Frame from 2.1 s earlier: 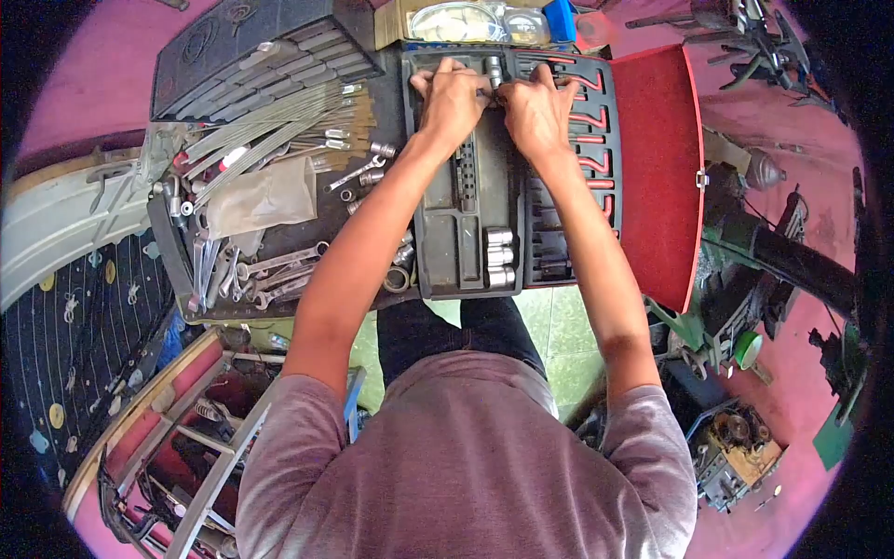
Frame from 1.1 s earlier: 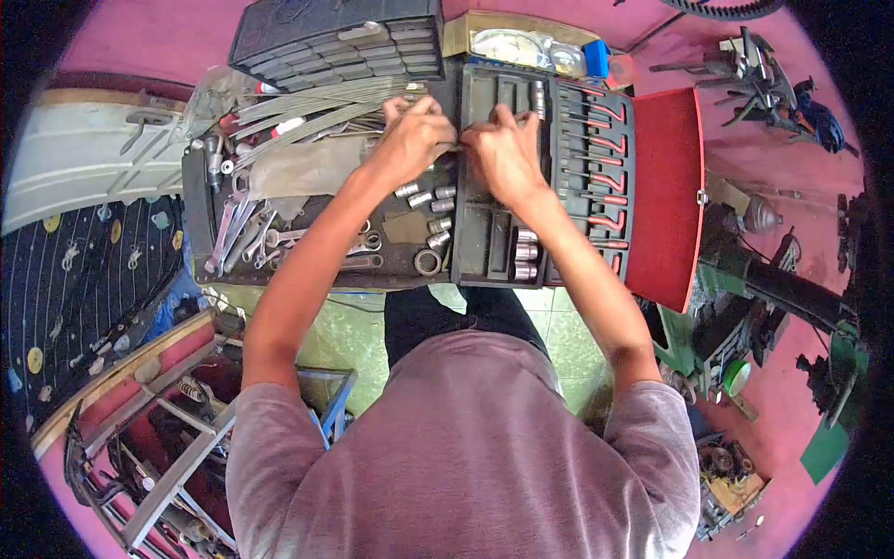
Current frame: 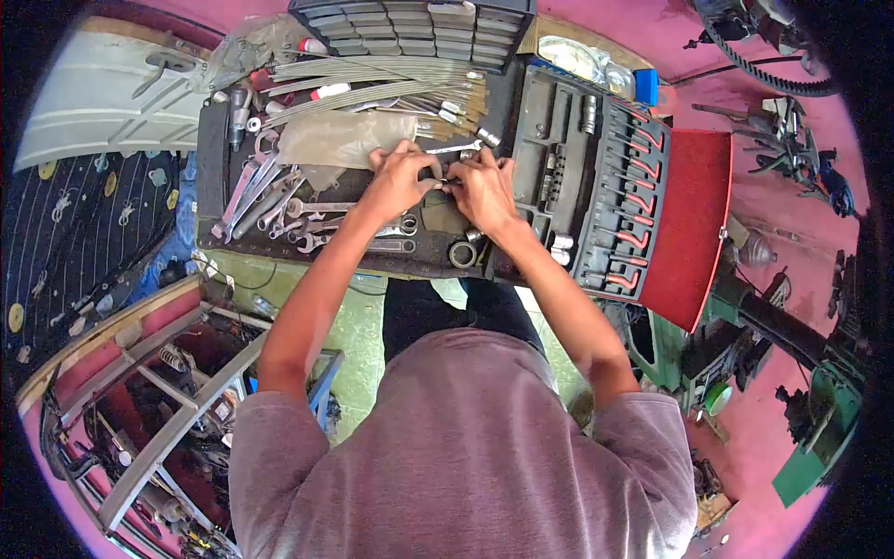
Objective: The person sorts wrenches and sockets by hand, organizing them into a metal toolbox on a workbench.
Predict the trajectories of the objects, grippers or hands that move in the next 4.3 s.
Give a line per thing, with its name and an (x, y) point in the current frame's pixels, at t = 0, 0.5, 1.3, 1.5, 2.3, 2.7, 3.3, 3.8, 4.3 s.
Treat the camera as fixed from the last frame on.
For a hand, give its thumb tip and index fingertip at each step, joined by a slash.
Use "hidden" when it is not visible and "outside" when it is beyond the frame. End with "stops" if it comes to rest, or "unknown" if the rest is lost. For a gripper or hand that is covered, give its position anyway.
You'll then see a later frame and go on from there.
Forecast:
chrome socket: (444, 184) (496, 141) (581, 100) stops
chrome socket: (469, 162) (469, 162) (469, 162) (469, 162) (469, 162) (469, 162) (469, 162) (471, 163) (531, 131)
left hand: (435, 186)/(436, 176) (489, 153)/(490, 146) (573, 111)/(576, 108) (574, 108)/(576, 105) (567, 107)/(572, 109) (506, 127)/(511, 123) (463, 174)/(465, 165) (462, 174)/(464, 160) (521, 144)/(529, 134)
right hand: (456, 190)/(450, 177) (508, 160)/(505, 141) (595, 122)/(587, 105) (594, 120)/(587, 103) (591, 119)/(585, 105) (531, 132)/(525, 123) (488, 171)/(482, 160) (481, 178)/(483, 167) (543, 149)/(539, 133)

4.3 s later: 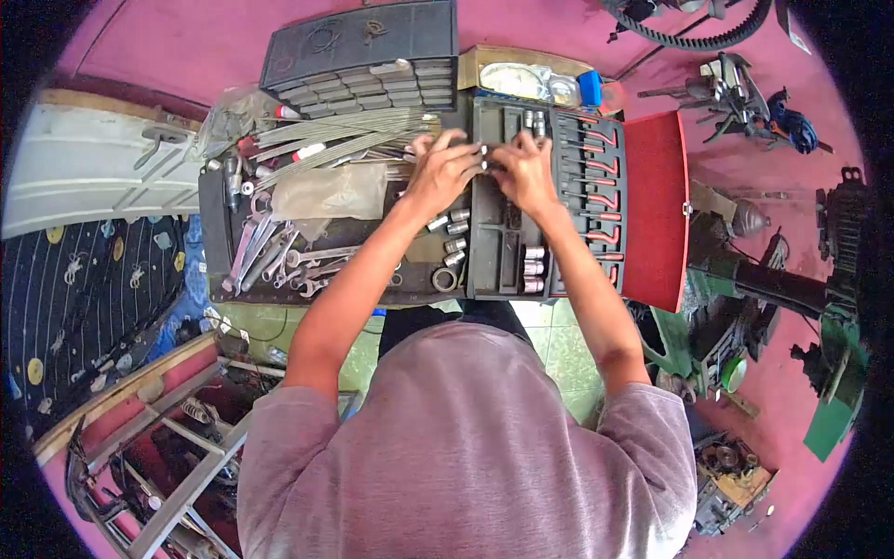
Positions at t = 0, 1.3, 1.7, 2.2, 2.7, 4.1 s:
chrome socket: (483, 158) (529, 137) stops
left hand: (475, 172)/(480, 161) (525, 147)/(526, 139) (523, 149)/(523, 137) (510, 150)/(514, 140) (432, 199)/(441, 191) (413, 222)/(422, 213)
right hand: (496, 172)/(489, 159) (542, 149)/(534, 137) (541, 148)/(534, 135) (531, 152)/(525, 141) (459, 205)/(454, 198) (427, 233)/(431, 218)

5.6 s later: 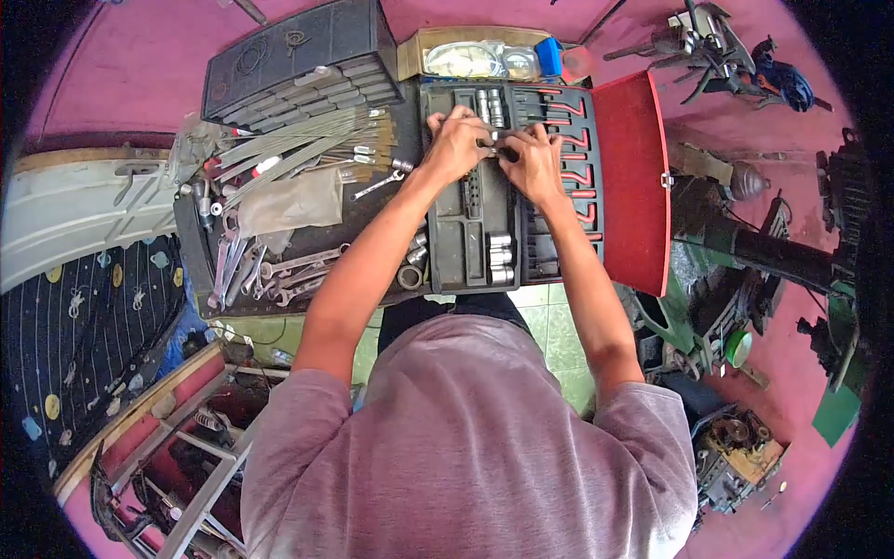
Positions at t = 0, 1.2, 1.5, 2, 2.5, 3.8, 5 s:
left hand: (486, 153)/(488, 145) (488, 146)/(493, 137) (486, 149)/(492, 140) (487, 158)/(489, 145) (480, 152)/(491, 144) (482, 143)/(494, 135) (392, 164)/(396, 157)
right hand: (502, 160)/(502, 146) (509, 152)/(501, 145) (507, 157)/(500, 146) (507, 160)/(498, 144) (503, 160)/(500, 145) (510, 149)/(501, 140) (420, 165)/(410, 160)

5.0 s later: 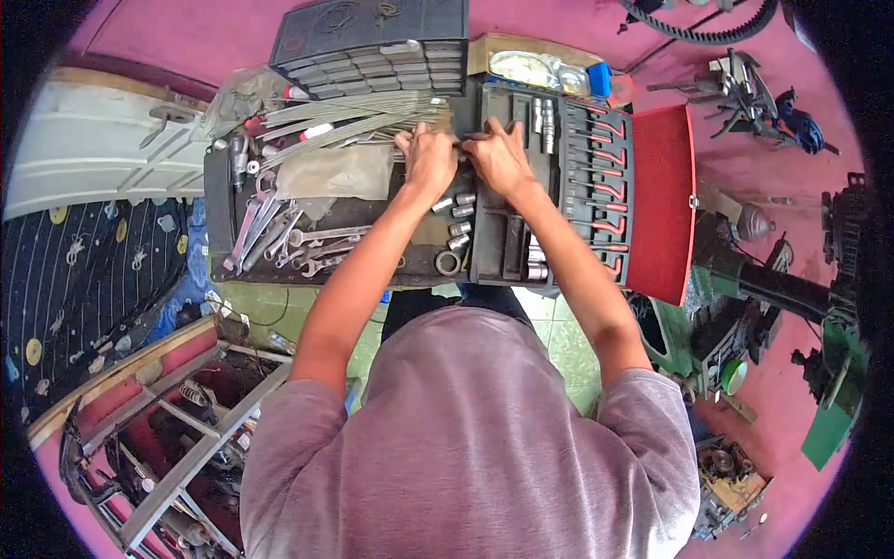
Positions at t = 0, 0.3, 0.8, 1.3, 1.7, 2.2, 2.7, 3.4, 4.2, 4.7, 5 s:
chrome socket: (457, 154) (457, 154) (456, 158) (486, 143) (539, 142) (539, 149) (538, 145) stops
left hand: (450, 150)/(454, 144) (451, 166)/(453, 150) (451, 173)/(449, 159) (478, 158)/(480, 149) (527, 154)/(534, 144) (531, 154)/(535, 148) (531, 154)/(536, 145) (530, 155)/(532, 142) (472, 172)/(477, 165) (421, 213)/(437, 202) (428, 211)/(440, 202)
right hand: (476, 155)/(467, 149) (476, 167)/(467, 155) (472, 169)/(464, 159) (497, 160)/(492, 143) (546, 155)/(543, 141) (553, 158)/(544, 141) (551, 159)/(544, 147) (548, 159)/(543, 147) (493, 180)/(488, 171) (443, 219)/(448, 205) (440, 219)/(446, 206)

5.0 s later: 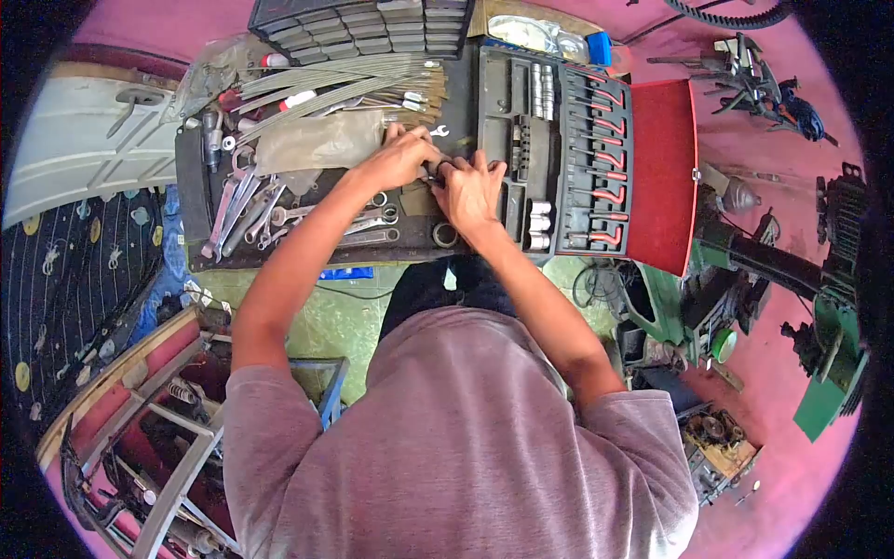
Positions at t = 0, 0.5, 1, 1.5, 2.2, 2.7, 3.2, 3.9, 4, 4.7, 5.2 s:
chrome socket: (429, 176) (435, 175) (488, 161) (547, 137) (548, 130) (546, 129) (548, 122) (550, 132) stops
left hand: (423, 180)/(435, 170) (427, 181)/(437, 168) (482, 168)/(487, 158) (541, 147)/(544, 142) (536, 136)/(546, 134) (534, 132)/(545, 131) (533, 132)/(541, 127) (442, 174)/(456, 163) (443, 176)/(454, 173) (450, 174)/(457, 164) (444, 176)/(445, 162)
right hand: (437, 188)/(443, 174) (443, 190)/(446, 174) (504, 174)/(501, 152) (555, 154)/(555, 134) (564, 143)/(553, 126) (563, 142)/(552, 126) (559, 136)/(551, 127) (476, 179)/(474, 176) (472, 187)/(472, 184) (471, 187)/(474, 187) (465, 171)/(460, 162)

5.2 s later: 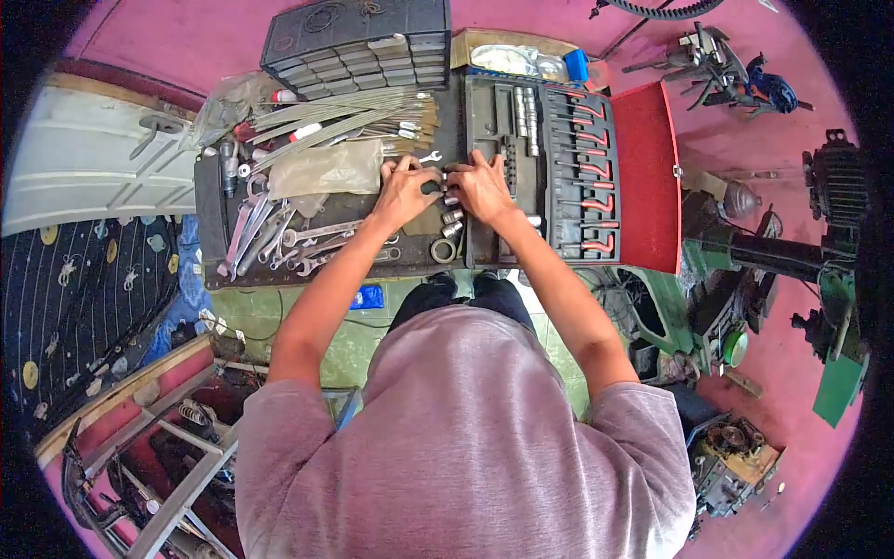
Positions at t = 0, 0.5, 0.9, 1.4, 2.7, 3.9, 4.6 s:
chrome socket: (444, 183) (477, 154) (525, 147) stops
left hand: (439, 197)/(439, 183) (469, 167)/(473, 153) (523, 157)/(526, 149) (516, 162)/(523, 145) (514, 153)/(521, 148) (437, 192)/(449, 183) (441, 198)/(446, 185)
right hand: (458, 191)/(452, 183) (490, 171)/(486, 156) (536, 165)/(535, 149) (533, 166)/(529, 150) (540, 155)/(532, 147) (459, 200)/(459, 199) (458, 206)/(457, 196)

